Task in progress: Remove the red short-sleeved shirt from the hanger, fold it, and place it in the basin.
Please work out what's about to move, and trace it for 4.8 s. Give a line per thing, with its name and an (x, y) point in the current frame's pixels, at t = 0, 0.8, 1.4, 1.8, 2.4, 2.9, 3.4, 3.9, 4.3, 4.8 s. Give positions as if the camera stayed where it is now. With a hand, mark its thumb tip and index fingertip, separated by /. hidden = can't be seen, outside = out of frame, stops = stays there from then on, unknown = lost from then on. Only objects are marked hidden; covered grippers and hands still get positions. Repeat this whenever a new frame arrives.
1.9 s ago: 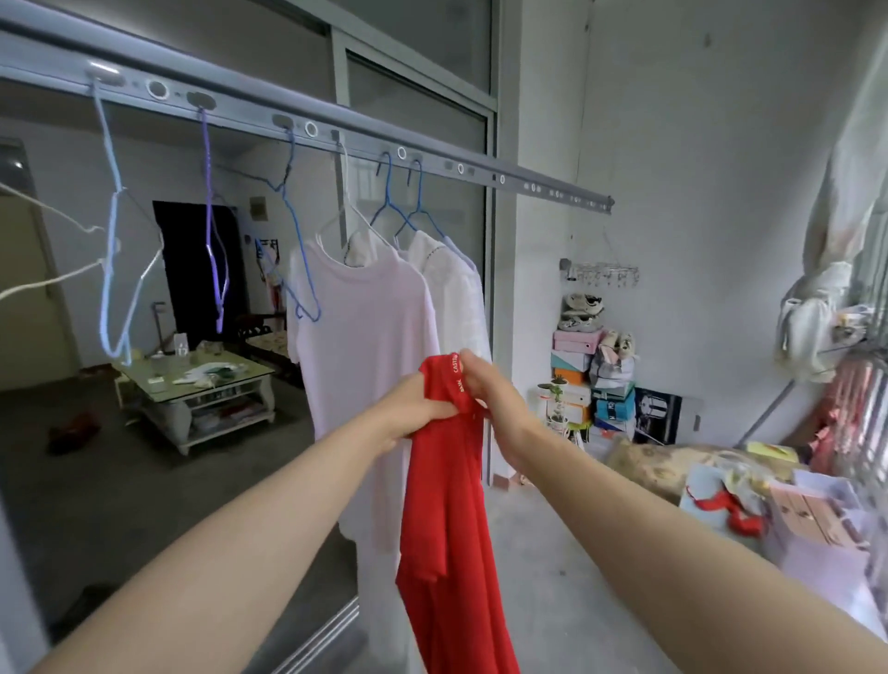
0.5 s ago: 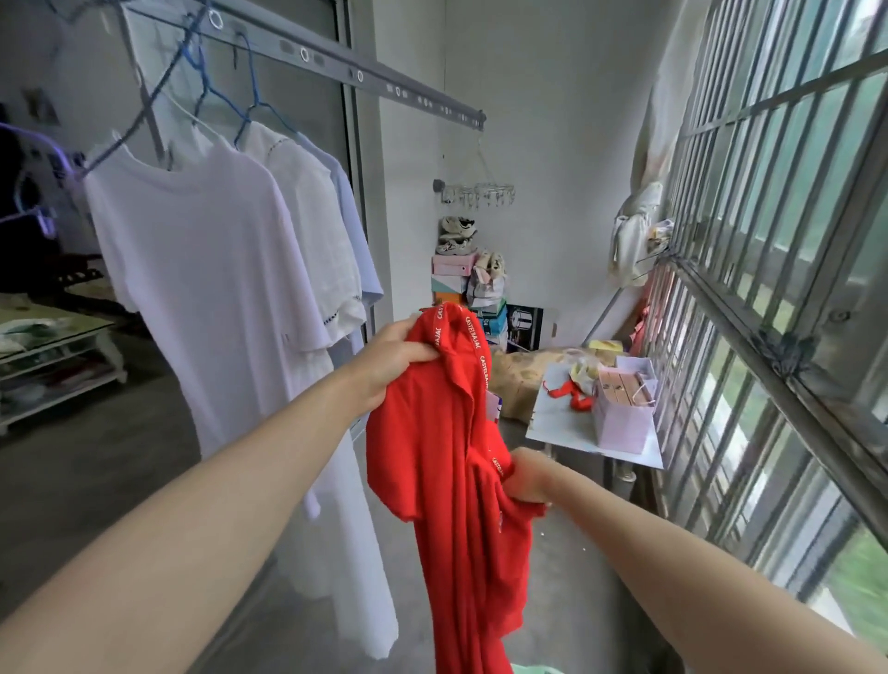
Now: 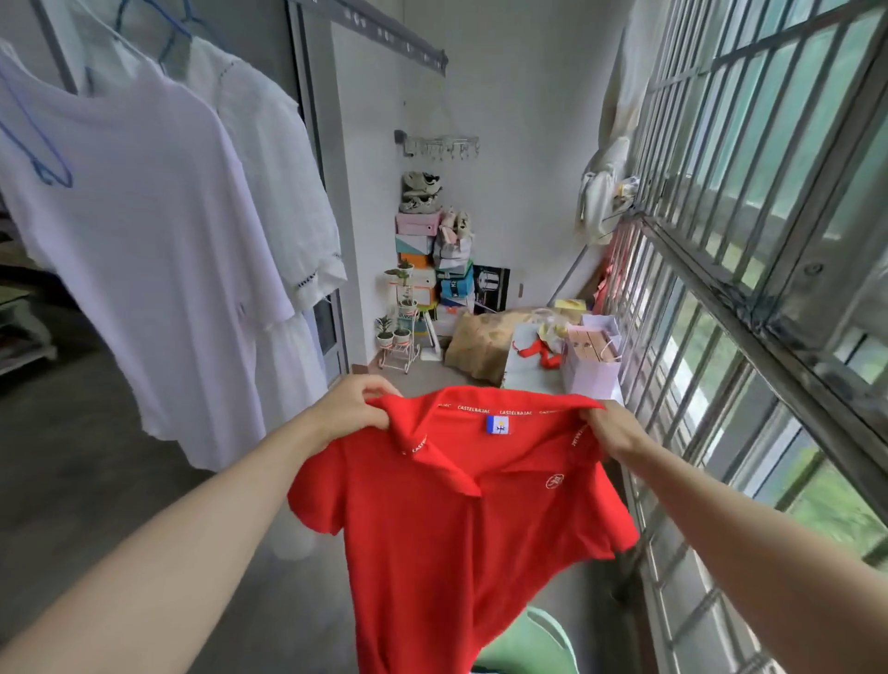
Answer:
red short-sleeved shirt: (451, 514) (425, 532) (416, 522) (429, 520) (452, 525) (445, 524) (446, 496) (449, 496) (454, 488) (460, 560)
left hand: (389, 430)/(404, 406) (332, 407)/(327, 409) (328, 427)/(344, 409) (375, 410)/(362, 407) (416, 388)/(405, 394) (489, 433)/(482, 396) (442, 377)/(449, 335) (411, 335)/(408, 306) (378, 343)/(421, 361) (427, 460)/(418, 428)
right hand: (582, 408)/(576, 426) (527, 432)/(510, 435) (490, 438)/(491, 425) (498, 418)/(503, 400) (494, 397)/(504, 397) (472, 395)/(475, 392) (467, 436)/(484, 393) (470, 476)/(458, 472) (480, 423)/(466, 424) (501, 456)/(498, 456)

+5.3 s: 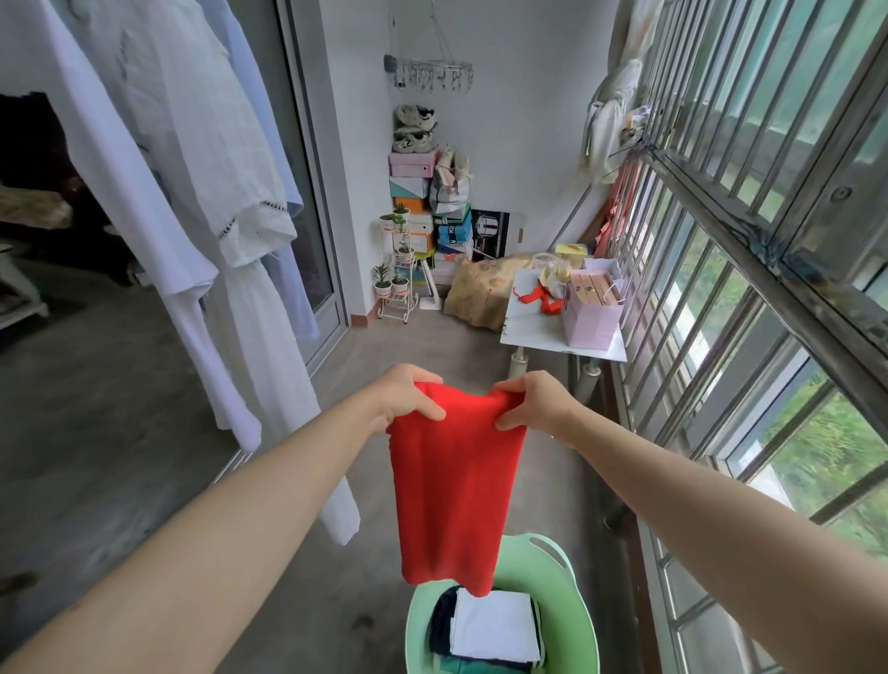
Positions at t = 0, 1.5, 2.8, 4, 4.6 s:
red short-sleeved shirt: (452, 484) (476, 464) (462, 462) (459, 496) (482, 485)
left hand: (440, 422)/(441, 386) (445, 354)/(451, 356) (444, 381)/(452, 378) (443, 440)/(443, 421) (435, 429)/(444, 420)
right hand: (501, 427)/(492, 395) (514, 403)/(503, 410) (502, 405)/(489, 397) (506, 460)/(495, 422) (525, 433)/(526, 423)

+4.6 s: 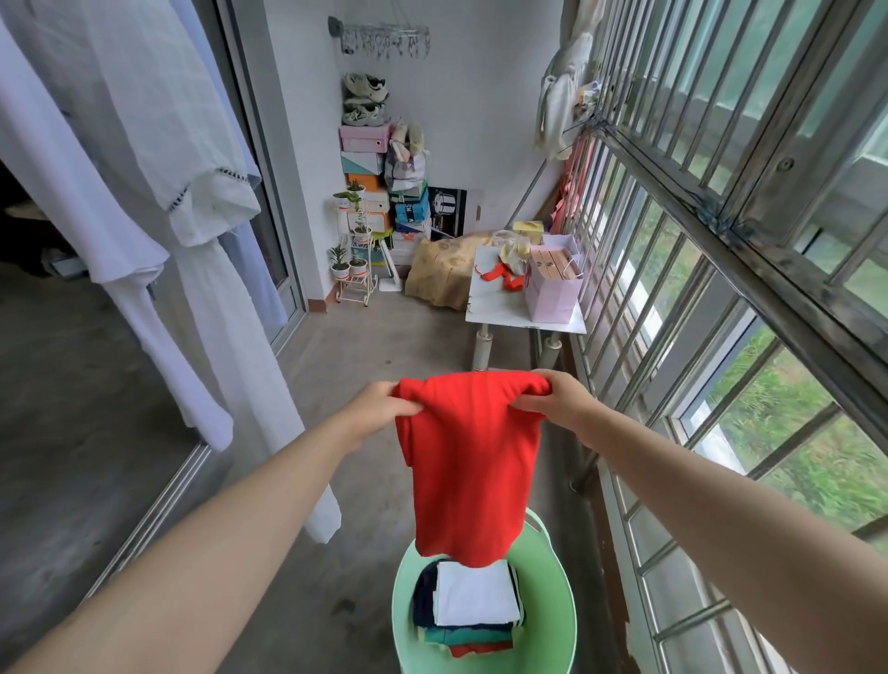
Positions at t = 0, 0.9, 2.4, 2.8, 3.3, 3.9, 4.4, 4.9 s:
red short-sleeved shirt: (472, 459) (493, 451) (479, 415) (478, 419) (499, 459) (489, 456) (495, 461) (494, 489)
left hand: (421, 407)/(430, 397) (448, 419)/(458, 421) (403, 413)/(430, 371) (443, 388)/(452, 378) (416, 424)/(444, 403) (457, 456)/(434, 423) (462, 444)/(452, 416) (472, 478)/(482, 426)
right hand: (511, 404)/(512, 394) (512, 369)/(500, 376) (533, 356)/(526, 346) (528, 360)/(519, 356) (530, 398)/(514, 379) (529, 411)/(511, 385) (531, 396)/(512, 398) (566, 468)/(563, 471)

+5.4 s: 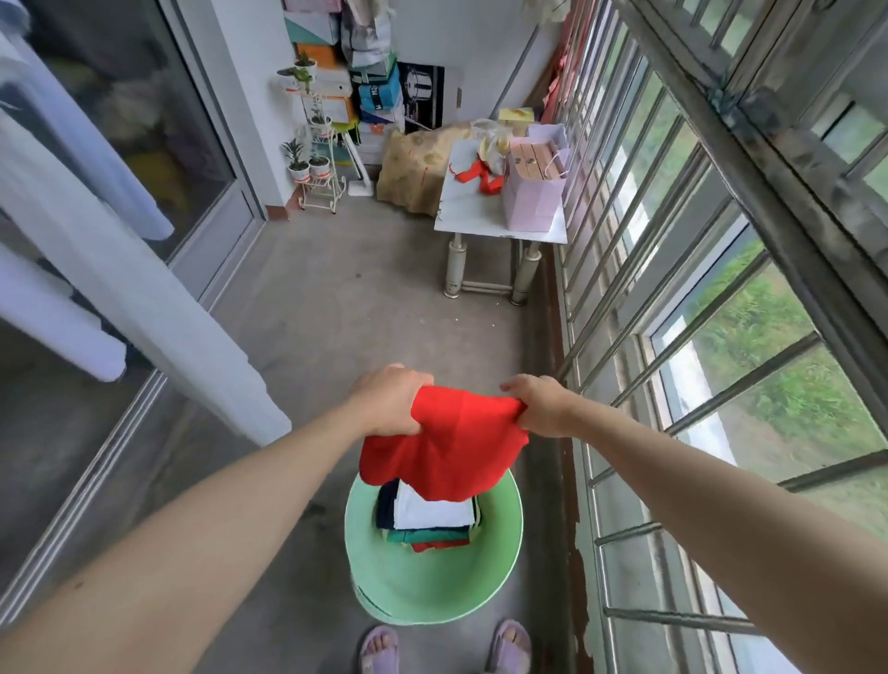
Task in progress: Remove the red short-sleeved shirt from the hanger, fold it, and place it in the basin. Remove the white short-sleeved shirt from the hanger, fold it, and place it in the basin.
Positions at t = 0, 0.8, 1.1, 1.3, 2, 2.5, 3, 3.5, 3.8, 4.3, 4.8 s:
red short-sleeved shirt: (451, 442) (439, 490) (442, 463) (436, 485) (441, 490) (430, 491) (428, 493) (428, 493) (428, 493) (428, 493) hidden
left hand: (418, 425)/(420, 402) (402, 489)/(409, 475) (401, 487)/(412, 466) (401, 518)/(411, 503) (428, 479)/(417, 472) (407, 486)/(392, 482) (401, 484)/(399, 479) (380, 441)/(382, 439) (338, 424)/(340, 422) (205, 354)/(203, 347) outside
right hand: (527, 415)/(510, 406) (487, 490)/(478, 495) (480, 485)/(463, 467) (470, 517)/(457, 500) (462, 491)/(459, 476) (459, 493)/(457, 481) (456, 485)/(449, 479) (442, 442)/(432, 439) (412, 419)/(399, 419) (314, 325)/(300, 341) outside

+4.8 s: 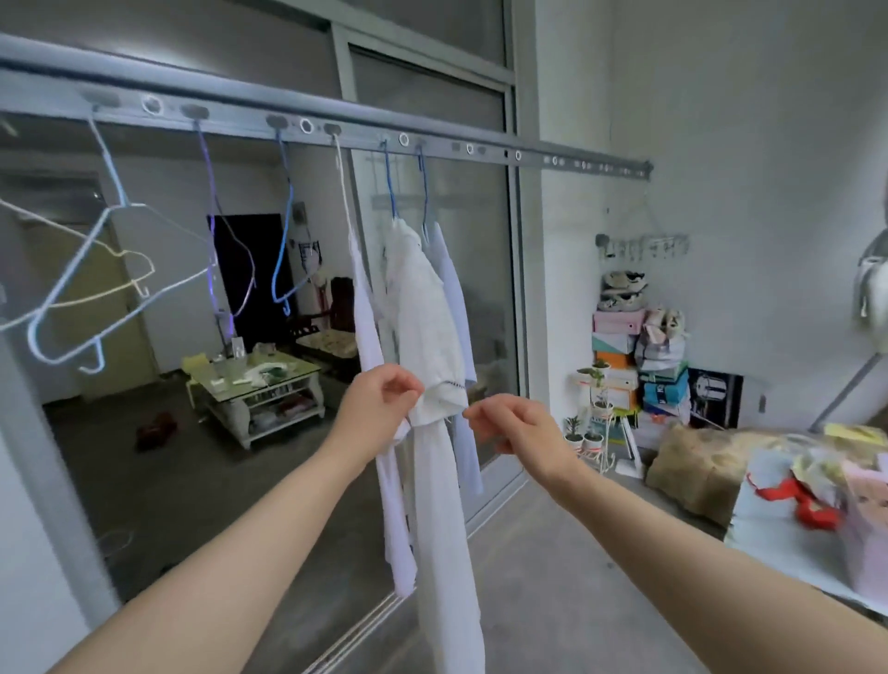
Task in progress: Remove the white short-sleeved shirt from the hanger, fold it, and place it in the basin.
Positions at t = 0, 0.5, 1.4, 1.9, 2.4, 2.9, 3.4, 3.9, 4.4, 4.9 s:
white short-sleeved shirt: (375, 403) (378, 384) (384, 366) (394, 373) (395, 402) (408, 472) (501, 546) (652, 605) outside outside
white wire hanger: (348, 225) (348, 225) (344, 207) (346, 211) (348, 211) (352, 251) stops
left hand: (412, 395)/(423, 393) (346, 250)/(347, 238) (365, 232)/(369, 232) (370, 235)/(373, 239) (379, 190)/(382, 204) (398, 320)/(392, 330) (516, 391)/(509, 407) (678, 437)/(658, 454) (658, 495)/(642, 511) (580, 510)/(558, 507)
right hand: (484, 404)/(464, 420) (368, 261)/(366, 257) (363, 254)/(347, 260) (347, 253)/(366, 262) (386, 326)/(401, 317) (391, 354)/(403, 348) (525, 397)/(527, 386) (674, 573)/(665, 523) outside outside/(848, 666)

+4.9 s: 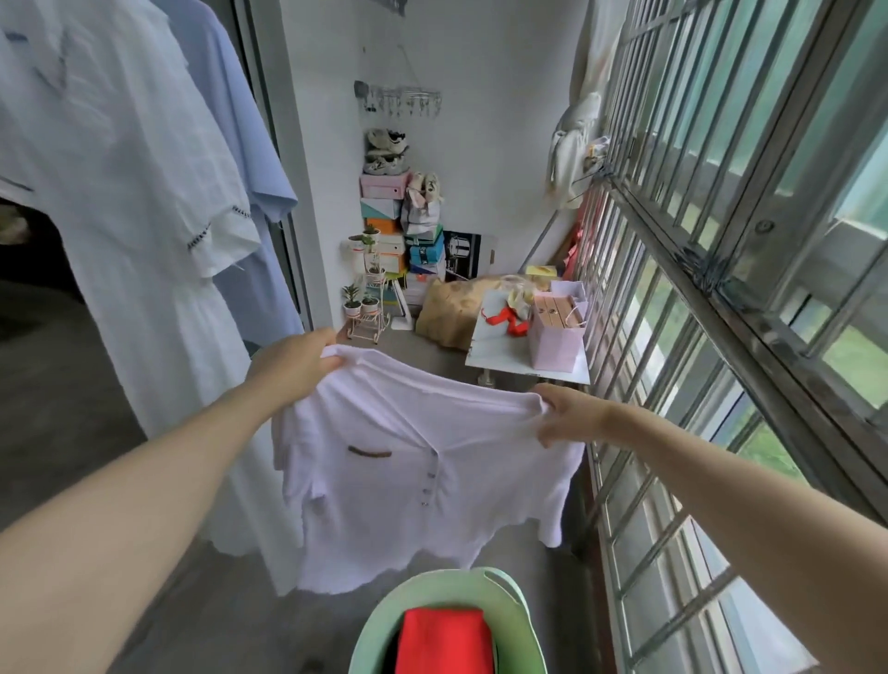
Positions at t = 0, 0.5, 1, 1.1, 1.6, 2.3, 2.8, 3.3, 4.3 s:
white short-sleeved shirt: (423, 466) (391, 461) (383, 483) (385, 484) (395, 473) (396, 496) (398, 458) (388, 473) (408, 462)
left hand: (345, 351)/(323, 353) (281, 359)/(284, 362) (315, 396)/(328, 384) (317, 407)/(330, 389) (335, 375)/(321, 376) (431, 369)/(420, 370) (402, 365)/(418, 345) (380, 343)/(402, 331) (347, 360)/(405, 393)
right hand: (538, 437)/(525, 403) (502, 392)/(489, 379) (453, 422)/(453, 403) (451, 419)/(459, 405) (464, 392)/(475, 394) (427, 371)/(417, 376) (426, 342)/(414, 346) (429, 414)/(422, 422) (436, 377)/(423, 396)

